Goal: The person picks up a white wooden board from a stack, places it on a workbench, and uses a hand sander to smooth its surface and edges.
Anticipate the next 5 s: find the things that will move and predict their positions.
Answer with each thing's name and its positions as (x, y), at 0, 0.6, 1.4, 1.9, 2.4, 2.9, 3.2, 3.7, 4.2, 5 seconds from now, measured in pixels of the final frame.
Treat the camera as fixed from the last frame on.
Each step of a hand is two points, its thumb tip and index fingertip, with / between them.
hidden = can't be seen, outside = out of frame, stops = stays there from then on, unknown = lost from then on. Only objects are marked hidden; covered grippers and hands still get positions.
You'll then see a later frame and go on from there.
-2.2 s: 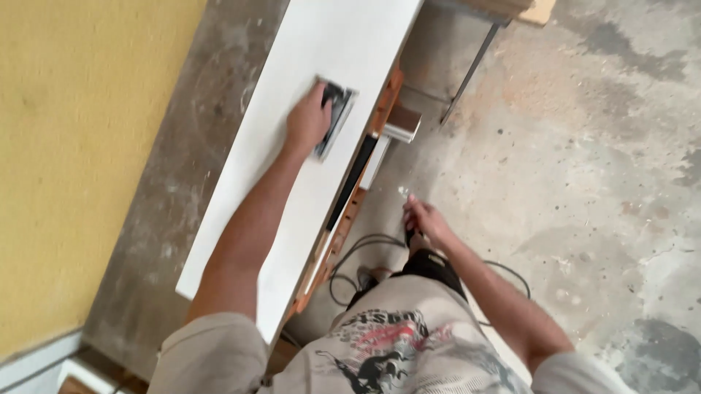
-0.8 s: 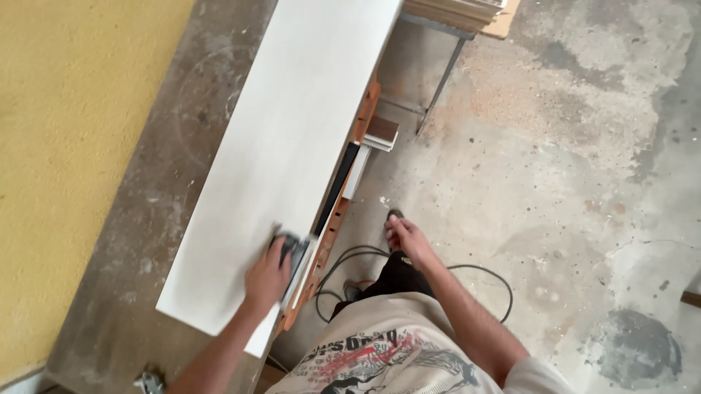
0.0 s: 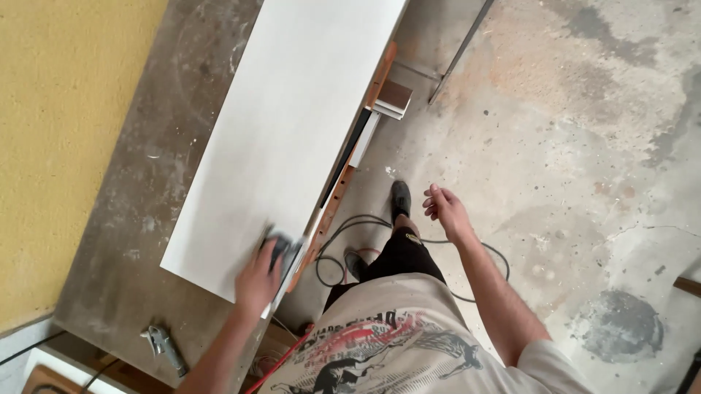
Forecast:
black hand sanding block: (279, 258) (340, 22) (256, 222) (316, 110) (319, 135) (284, 149) (261, 231) (274, 218) (282, 188) (240, 263)
left hand: (281, 259)/(277, 240) (338, 3)/outside (244, 219)/(255, 206) (190, 341)/(166, 353) (188, 339)/(159, 352) (189, 339)/(159, 351) (188, 342)/(158, 352) (190, 340)/(161, 350) (192, 340)/(163, 348) (186, 343)/(160, 352)
right hand: (433, 184)/(427, 194) (433, 145)/(422, 157) (257, 234)/(268, 209) (302, 92)/(312, 76) (307, 118)/(312, 104) (271, 137)/(274, 123) (247, 227)/(246, 205) (263, 214)/(263, 195) (267, 179)/(269, 164) (226, 258)/(222, 239)

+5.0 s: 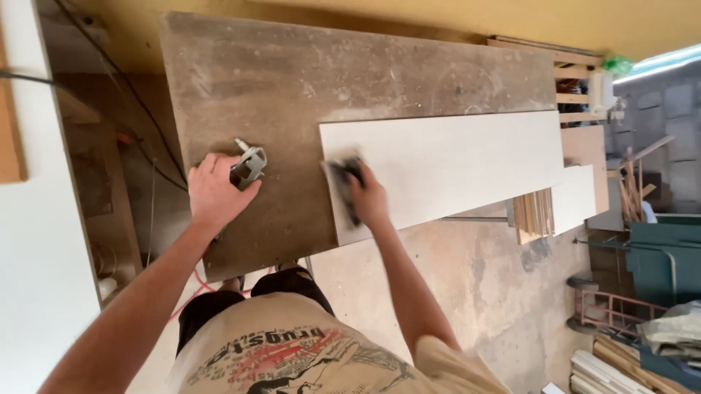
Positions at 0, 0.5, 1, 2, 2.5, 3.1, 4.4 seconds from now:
black hand sanding block: (347, 188) (384, 195) (413, 185) (407, 153) (389, 145) (338, 209) (337, 234)
right hand: (350, 176)/(358, 163) (388, 184)/(396, 175) (420, 174)/(425, 170) (413, 139)/(416, 132) (393, 132)/(402, 124) (339, 201)/(348, 187) (342, 228)/(343, 211)

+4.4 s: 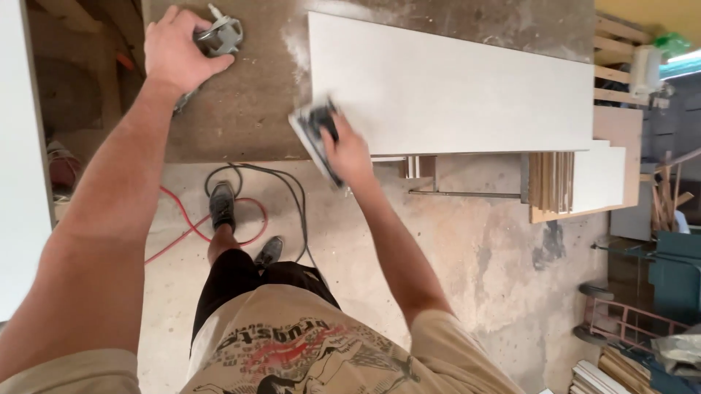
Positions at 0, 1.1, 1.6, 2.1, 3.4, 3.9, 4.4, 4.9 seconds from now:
black hand sanding block: (320, 139) (376, 126) (334, 139) (333, 143) (320, 47) (318, 47) (317, 51) (314, 68)
right hand: (325, 131)/(329, 114) (375, 112)/(380, 98) (326, 150)/(322, 132) (324, 154)/(318, 139) (315, 27)/(327, 26) (314, 24)/(329, 26) (314, 30)/(324, 28) (314, 48)/(326, 47)

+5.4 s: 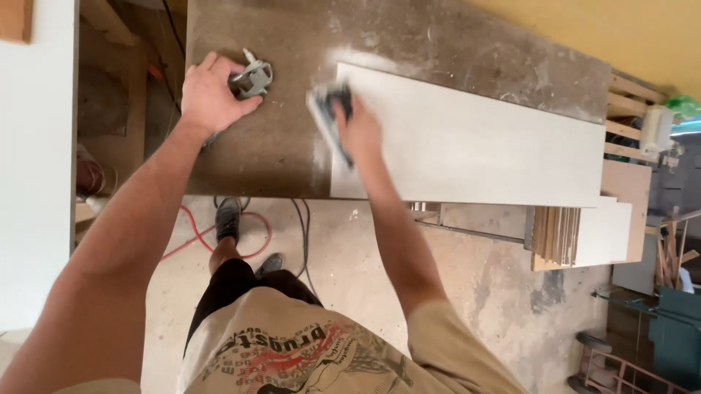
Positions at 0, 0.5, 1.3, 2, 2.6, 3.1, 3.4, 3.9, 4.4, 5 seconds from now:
black hand sanding block: (335, 119) (376, 88) (453, 157) (397, 190) (461, 173) (541, 148) (428, 110) (435, 128) (583, 143) (594, 173)
left hand: (258, 100)/(241, 75) (258, 107)/(240, 75) (260, 110)/(243, 77) (246, 104)/(232, 77) (278, 118)/(278, 93) (399, 186)/(395, 172) (428, 184)/(432, 171) (459, 181)/(467, 170) (497, 205)/(503, 196) (544, 210)/(548, 201)
right hand: (337, 104)/(347, 97) (372, 69)/(382, 73) (456, 160)/(453, 153) (411, 183)/(396, 186) (476, 162)/(442, 171) (559, 140)/(532, 138) (435, 98)/(425, 104) (437, 113)/(425, 122) (606, 136)/(585, 134) (608, 168)/(587, 166)

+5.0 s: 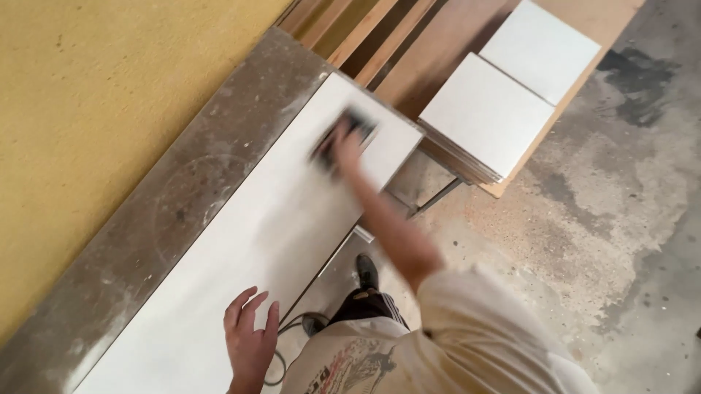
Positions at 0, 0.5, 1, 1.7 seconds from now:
black hand sanding block: (343, 140) (408, 138) (252, 335) outside
left hand: (274, 304)/(266, 294) (254, 373)/(240, 368) outside outside
right hand: (345, 120)/(328, 146) (411, 115)/(393, 139) (242, 315)/(242, 330) outside

